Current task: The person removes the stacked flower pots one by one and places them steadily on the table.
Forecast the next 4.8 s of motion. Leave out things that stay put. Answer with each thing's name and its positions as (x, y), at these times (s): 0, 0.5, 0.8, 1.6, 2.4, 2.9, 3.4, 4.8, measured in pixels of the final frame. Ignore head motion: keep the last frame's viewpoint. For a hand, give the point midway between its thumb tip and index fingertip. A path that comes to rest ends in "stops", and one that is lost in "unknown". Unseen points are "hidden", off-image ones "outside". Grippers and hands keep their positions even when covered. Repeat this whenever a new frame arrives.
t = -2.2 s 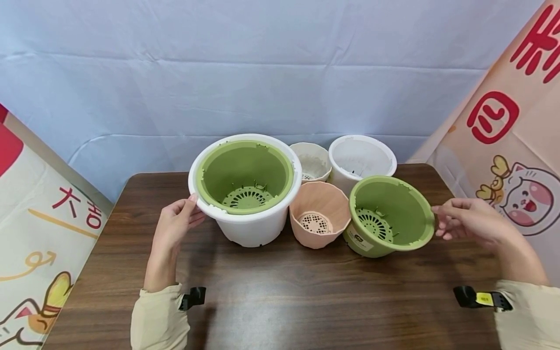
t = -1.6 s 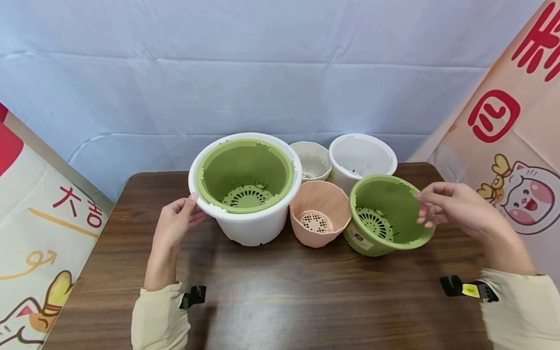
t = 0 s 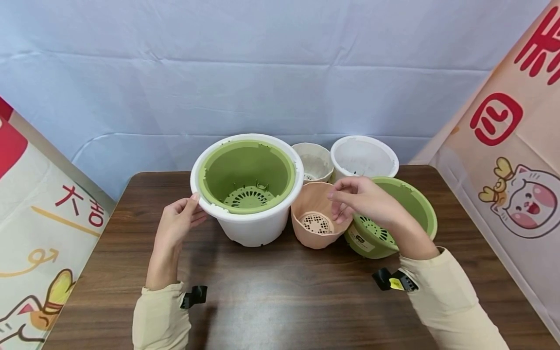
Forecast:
right hand: (334, 199) (318, 197) (312, 194) (301, 192) stops

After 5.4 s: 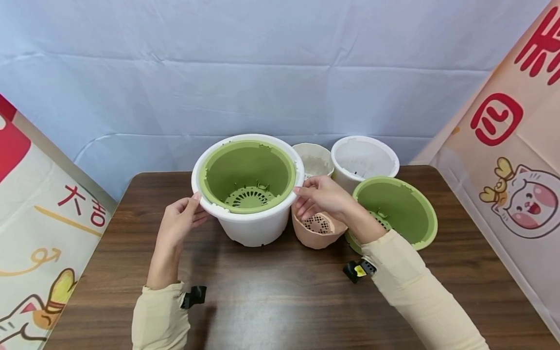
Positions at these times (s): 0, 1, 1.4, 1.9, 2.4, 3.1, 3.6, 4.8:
left hand: (209, 197) (202, 193) (197, 191) (200, 191) (202, 192) (206, 192) (206, 190) (213, 198)

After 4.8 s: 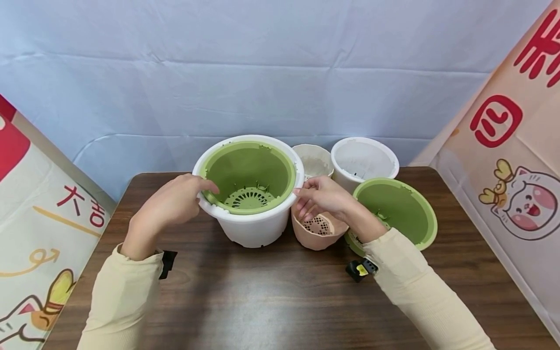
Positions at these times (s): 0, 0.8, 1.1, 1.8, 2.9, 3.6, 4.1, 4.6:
left hand: (212, 199) (217, 203) (215, 201) (210, 193) (217, 192) (209, 186) stops

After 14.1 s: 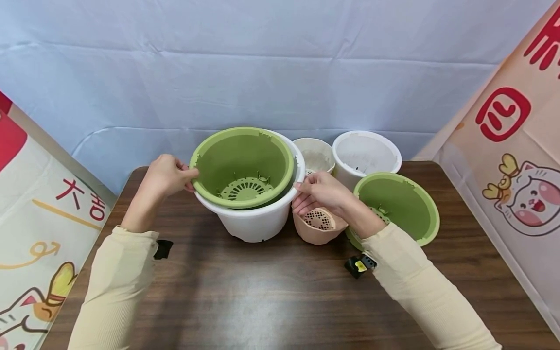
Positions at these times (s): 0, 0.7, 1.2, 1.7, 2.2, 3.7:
green plastic flower pot: (242, 168) (244, 167) (245, 165) (242, 164) (237, 159) (219, 133)
left hand: (202, 178) (204, 174) (205, 168) (202, 163) (196, 157) (165, 132)

